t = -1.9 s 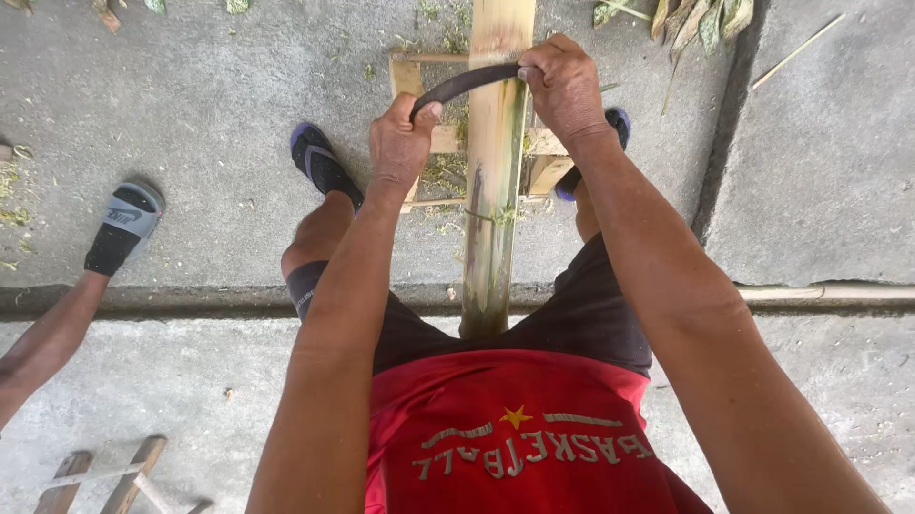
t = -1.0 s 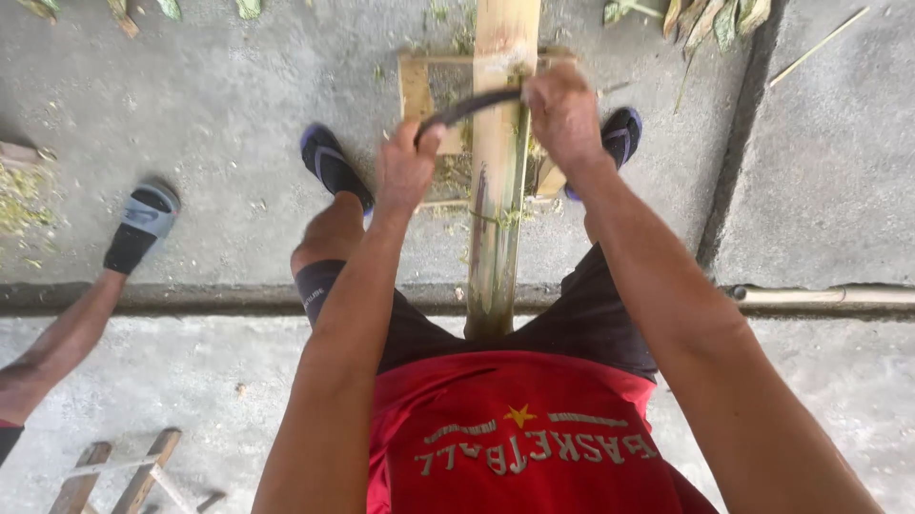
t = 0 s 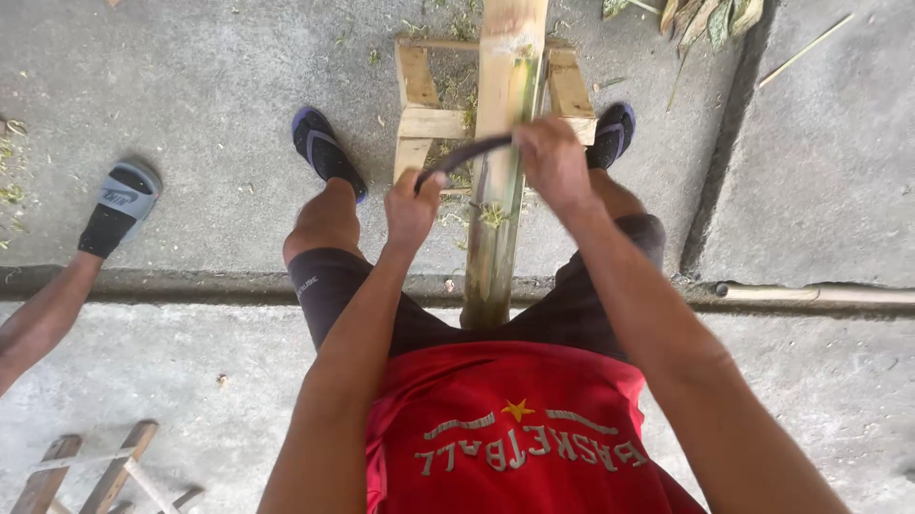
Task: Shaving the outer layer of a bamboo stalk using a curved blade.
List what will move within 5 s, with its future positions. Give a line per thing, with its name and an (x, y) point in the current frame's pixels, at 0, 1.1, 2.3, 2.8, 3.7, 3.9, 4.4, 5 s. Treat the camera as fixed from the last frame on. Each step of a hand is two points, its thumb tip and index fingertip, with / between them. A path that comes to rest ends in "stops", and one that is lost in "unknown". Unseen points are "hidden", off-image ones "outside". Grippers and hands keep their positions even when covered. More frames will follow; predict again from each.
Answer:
curved dark metal knife: (465, 153) (470, 117) (475, 159) (469, 235) (471, 238) (472, 204) (475, 229) (472, 157)
left hand: (442, 178)/(437, 187) (447, 141)/(436, 149) (452, 182)/(435, 188) (446, 248)/(429, 246) (450, 253)/(432, 252) (450, 218)/(433, 218) (452, 239)/(433, 242) (446, 171)/(437, 169)
right hand: (523, 133)/(515, 137) (525, 105)/(525, 104) (524, 158)/(527, 161) (520, 233)/(520, 236) (520, 236)/(522, 241) (525, 197)/(524, 199) (523, 234)/(526, 233) (520, 159)/(525, 161)

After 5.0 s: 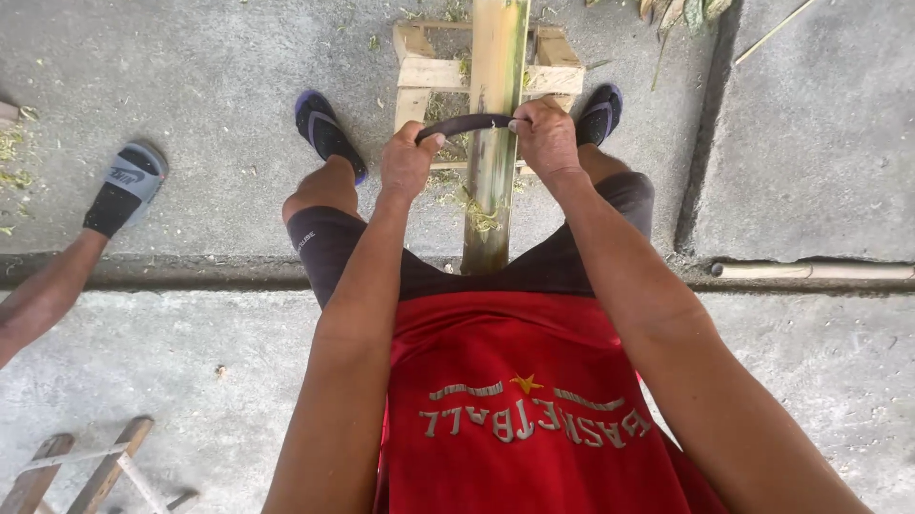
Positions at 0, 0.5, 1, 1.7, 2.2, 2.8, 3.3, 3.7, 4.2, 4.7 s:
curved dark metal knife: (466, 123) (463, 136) (460, 183) (454, 142) (458, 195) (462, 125) (458, 212) (460, 120) (459, 205) (463, 190)
left hand: (441, 137)/(432, 137) (446, 145)/(432, 158) (445, 191)/(432, 198) (434, 156)/(423, 165) (441, 200)/(427, 207) (443, 135)/(424, 147) (442, 218)/(423, 225) (442, 132)/(419, 144) (444, 209)/(423, 216) (445, 197)/(425, 211)
right hand: (513, 123)/(518, 125) (510, 135)/(516, 137) (506, 186)/(512, 184) (497, 139)/(503, 139) (505, 196)/(509, 200) (507, 123)/(512, 128) (504, 206)/(509, 207) (505, 114)/(509, 120) (507, 200)/(511, 203) (512, 187)/(514, 191)

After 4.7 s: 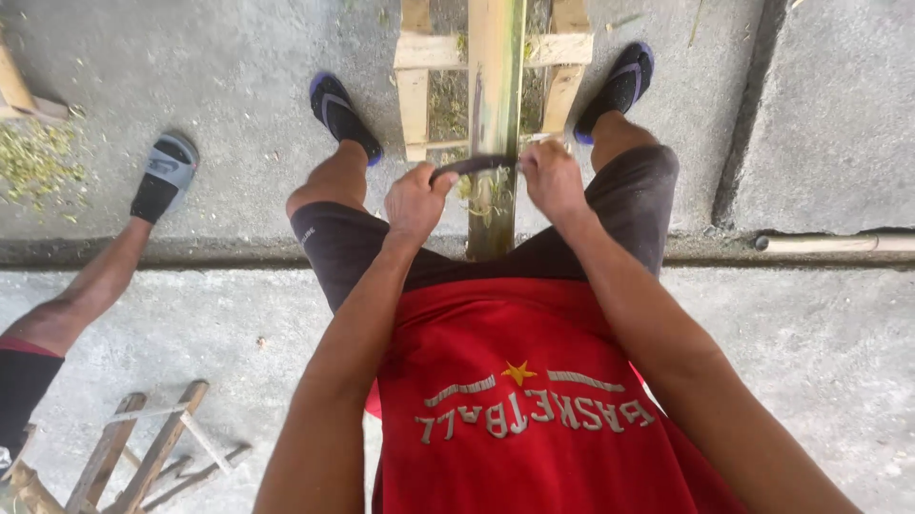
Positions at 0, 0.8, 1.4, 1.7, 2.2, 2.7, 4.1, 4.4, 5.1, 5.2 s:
curved dark metal knife: (473, 164) (476, 188) (398, 110) (407, 89) (433, 73) (490, 39) (486, 7) outside (494, 36) outside
left hand: (453, 173)/(434, 187) (456, 193)/(440, 198) (401, 152)/(404, 157) (400, 130)/(409, 139) (420, 117)/(425, 114) (456, 60)/(460, 42) outside outside outside outside
right hand: (527, 159)/(529, 164) (526, 183)/(531, 184) (491, 139)/(530, 87) (496, 30)/outside outside outside/(541, 10) (567, 16)/outside (565, 9)/outside (569, 12)/outside outside

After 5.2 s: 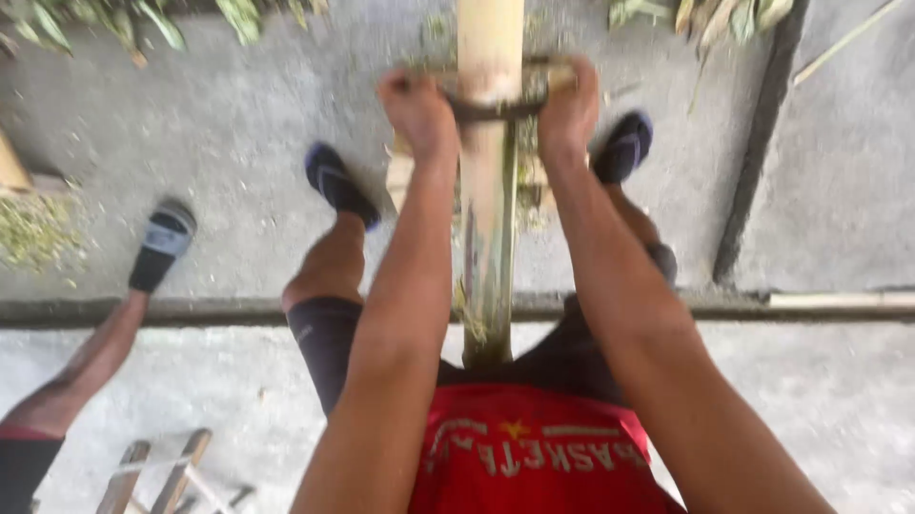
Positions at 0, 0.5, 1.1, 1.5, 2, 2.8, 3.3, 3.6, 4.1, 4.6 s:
curved dark metal knife: (486, 113) (488, 161) (483, 134) (495, 136) (494, 125) (495, 132) (494, 135) (491, 133) (483, 163) (482, 149)
left hand: (424, 97)/(412, 90) (432, 125)/(416, 119) (430, 111)/(418, 103) (441, 108)/(429, 100) (430, 104)/(422, 98) (428, 114)/(418, 106) (426, 102)/(415, 95) (425, 103)/(410, 95) (423, 121)/(406, 121) (424, 109)/(407, 101)
right hand: (569, 110)/(568, 81) (569, 108)/(567, 85) (567, 122)/(565, 96) (577, 125)/(575, 99) (571, 127)/(563, 104) (562, 123)/(554, 110) (551, 119)/(544, 101) (550, 124)/(538, 114) (556, 99)/(549, 92) (551, 104)/(540, 87)

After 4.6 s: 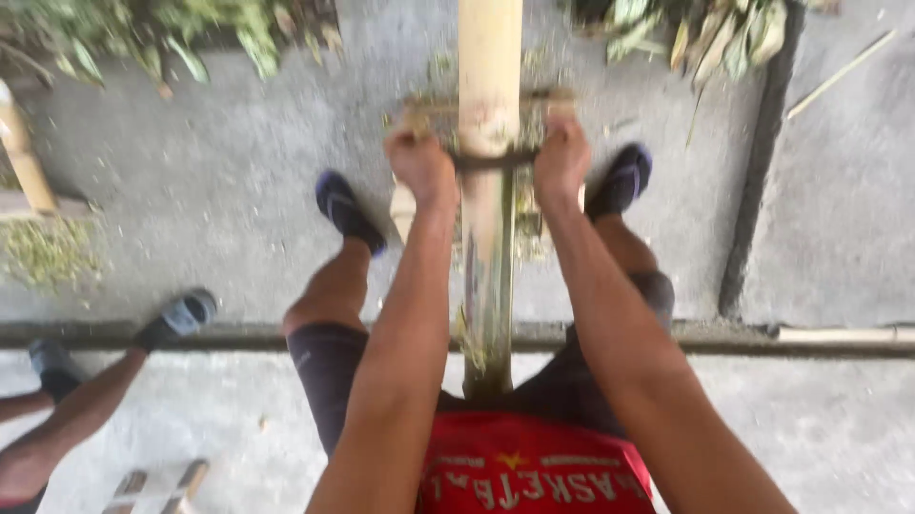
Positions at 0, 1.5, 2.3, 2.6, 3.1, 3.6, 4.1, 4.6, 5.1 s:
curved dark metal knife: (488, 163) (488, 203) (505, 198) (524, 148) (539, 104) (497, 97) (516, 148) (517, 141) (519, 161)
left hand: (430, 124)/(414, 116) (436, 158)/(423, 153) (498, 224)/(483, 188) (477, 160)/(469, 163) (487, 121)/(489, 123) (484, 133)/(479, 135) (464, 166)/(462, 156) (453, 138)/(451, 141) (472, 137)/(457, 142)
right hand: (557, 119)/(545, 103) (568, 147)/(555, 133) (586, 152)/(589, 143) (501, 240)/(566, 219) (485, 265)/(548, 236) stops

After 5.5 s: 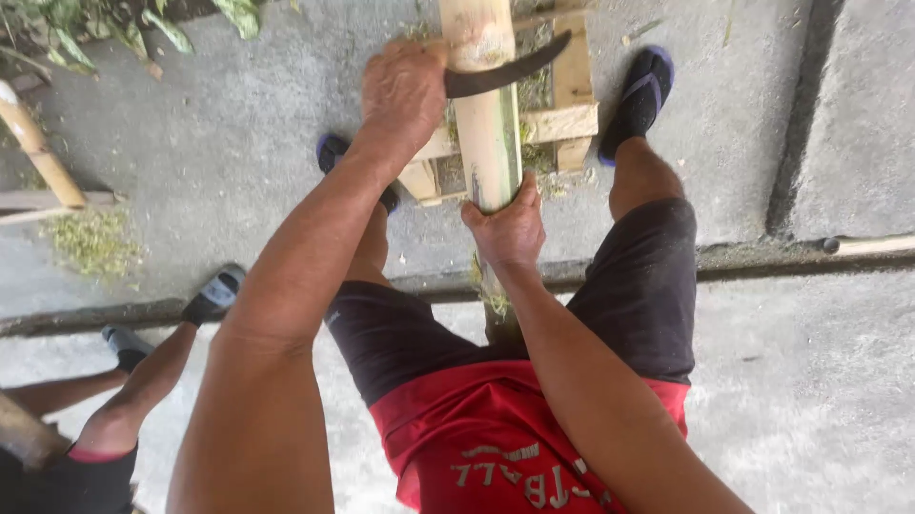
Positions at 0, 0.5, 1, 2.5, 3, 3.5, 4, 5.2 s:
curved dark metal knife: (500, 76) (501, 93) (513, 93) (520, 80) (480, 73) (511, 108) (518, 119) (459, 179)
left hand: (434, 65)/(436, 62) (422, 62)/(426, 63) (446, 90)/(437, 94) (459, 77)/(463, 91) (444, 111)/(431, 76) (454, 122)/(456, 114) (463, 117)/(463, 114) (418, 176)/(401, 175)
right hand: (467, 207)/(535, 170) (470, 211)/(537, 170) (471, 212)/(540, 173) (475, 205)/(545, 169) (550, 141)/(570, 124) (573, 36)/(567, 53) (584, 50)/(573, 64) (515, 111)/(502, 135)

